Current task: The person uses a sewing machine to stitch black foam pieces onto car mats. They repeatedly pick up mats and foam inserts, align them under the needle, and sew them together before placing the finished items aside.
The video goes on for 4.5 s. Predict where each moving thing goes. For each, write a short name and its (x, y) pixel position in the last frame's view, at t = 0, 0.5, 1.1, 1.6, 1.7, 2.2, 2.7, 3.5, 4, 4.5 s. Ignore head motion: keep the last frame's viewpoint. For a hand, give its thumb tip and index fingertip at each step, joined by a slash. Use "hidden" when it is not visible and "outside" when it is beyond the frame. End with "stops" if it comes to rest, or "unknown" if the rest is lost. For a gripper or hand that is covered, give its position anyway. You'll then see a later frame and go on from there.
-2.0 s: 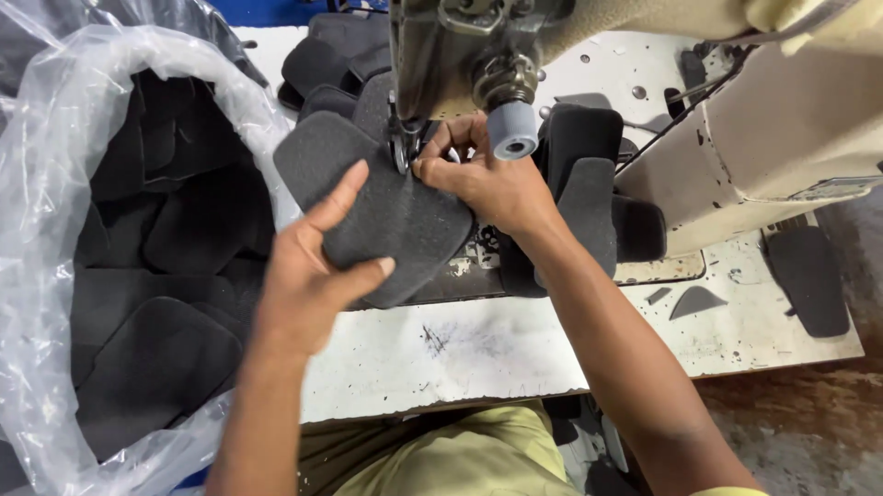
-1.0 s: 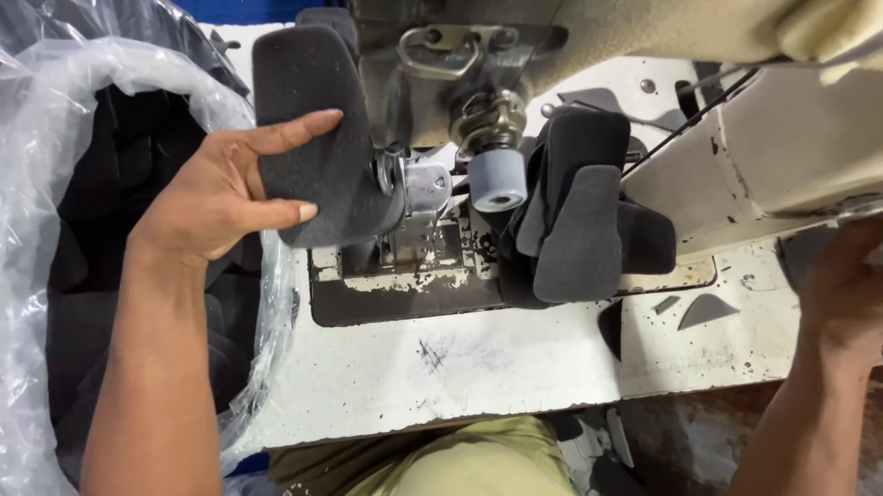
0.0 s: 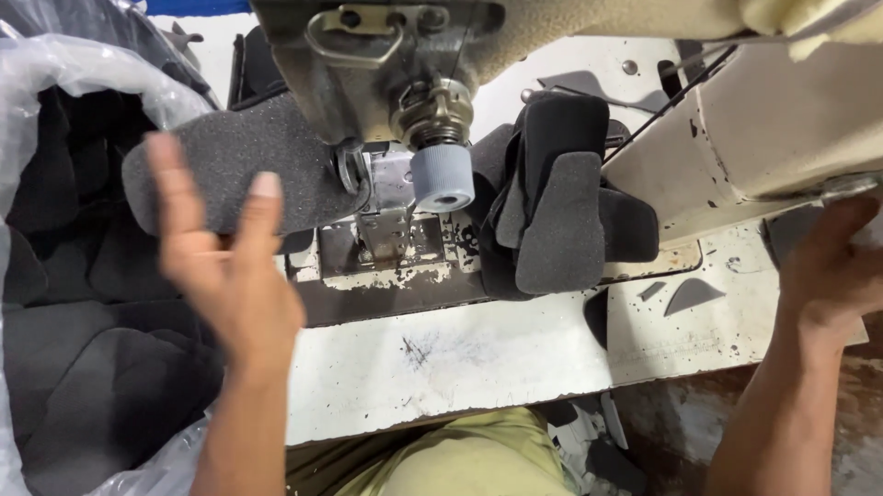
dark gray foam pad with black backing: (246, 168) (298, 244) (287, 192) (298, 111) (310, 109) (330, 177) stops
dark gray foam piece: (563, 225) (563, 225) (563, 225) (563, 225) (563, 225) (547, 235) (571, 247) (393, 320) (384, 333) (386, 383)
black fabric mat piece: hidden hidden hidden hidden hidden hidden (75, 434) (405, 390) (388, 334) (430, 349)
left hand: (282, 202)/(191, 139) (312, 293)/(288, 255) (332, 234)/(306, 194) (278, 4)/outside (326, 40)/(357, 41) (175, 368)/(107, 345) (134, 391)/(89, 390) (355, 338)/(380, 328) (386, 376)/(376, 328) (390, 428)/(367, 374)
right hand: (860, 218)/(844, 206) (851, 200)/(860, 184) unknown

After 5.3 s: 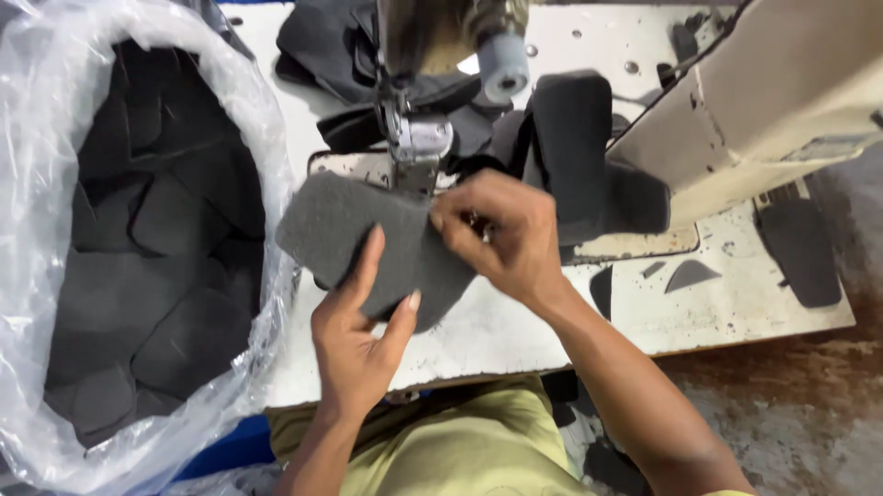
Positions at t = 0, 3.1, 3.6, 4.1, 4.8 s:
dark gray foam piece: (375, 248) (363, 141) (343, 122) (375, 133) (370, 145)
black fabric mat piece: hidden (305, 115) (277, 103) (341, 79) hidden
left hand: (412, 296)/(381, 231) (393, 201)/(365, 165) (382, 182)/(347, 140) (333, 133)/(354, 135) (282, 322)/(260, 308)

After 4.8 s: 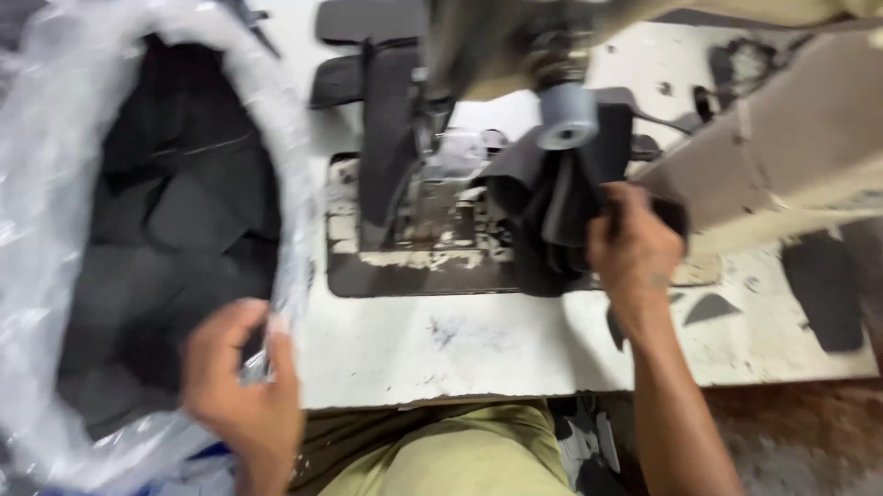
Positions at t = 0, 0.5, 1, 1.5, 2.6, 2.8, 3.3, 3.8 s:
dark gray foam piece: (600, 172) (684, 175) (490, 361) (512, 360) (404, 312) (404, 312) (423, 361) (389, 330)
black fabric mat piece with label: (179, 344) (218, 303) (386, 306) (383, 303) (364, 286) (362, 284) (370, 269) (379, 250)
left hand: (282, 323)/(261, 306) (246, 312)/(188, 291) (356, 376)/(378, 351) (382, 358)/(330, 322) (379, 333)/(393, 320) (397, 353)/(395, 317) (410, 403)/(403, 349) (397, 376)/(404, 313)
right hand: (609, 212)/(617, 183) (720, 235)/(745, 210) (476, 320)/(468, 305) (491, 337)/(483, 324) (405, 337)/(384, 288) (405, 334)/(384, 285) (419, 315)/(432, 298) (446, 310)/(444, 304)

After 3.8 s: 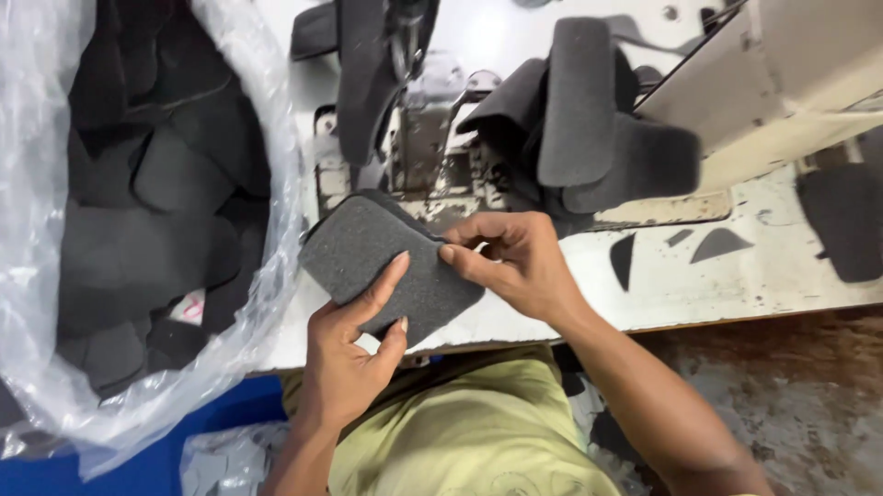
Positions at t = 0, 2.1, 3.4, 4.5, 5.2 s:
dark gray foam piece: (390, 269) (314, 57) (360, 105) (384, 89) (384, 89)
black fabric mat piece with label: (379, 203) hidden (290, 63) hidden hidden
dark gray foam piece: (578, 103) (578, 103) (578, 103) (580, 119) (509, 194)
black fabric mat piece with label: hidden hidden hidden (215, 146) (236, 131)
left hand: (403, 323)/(406, 257) (387, 133)/(324, 43) (380, 160)/(322, 128) (232, 180)/(216, 173) (273, 153)/(244, 161)
right hand: (449, 252)/(447, 249) outside outside (560, 159)/(580, 136) (514, 230)/(511, 210)

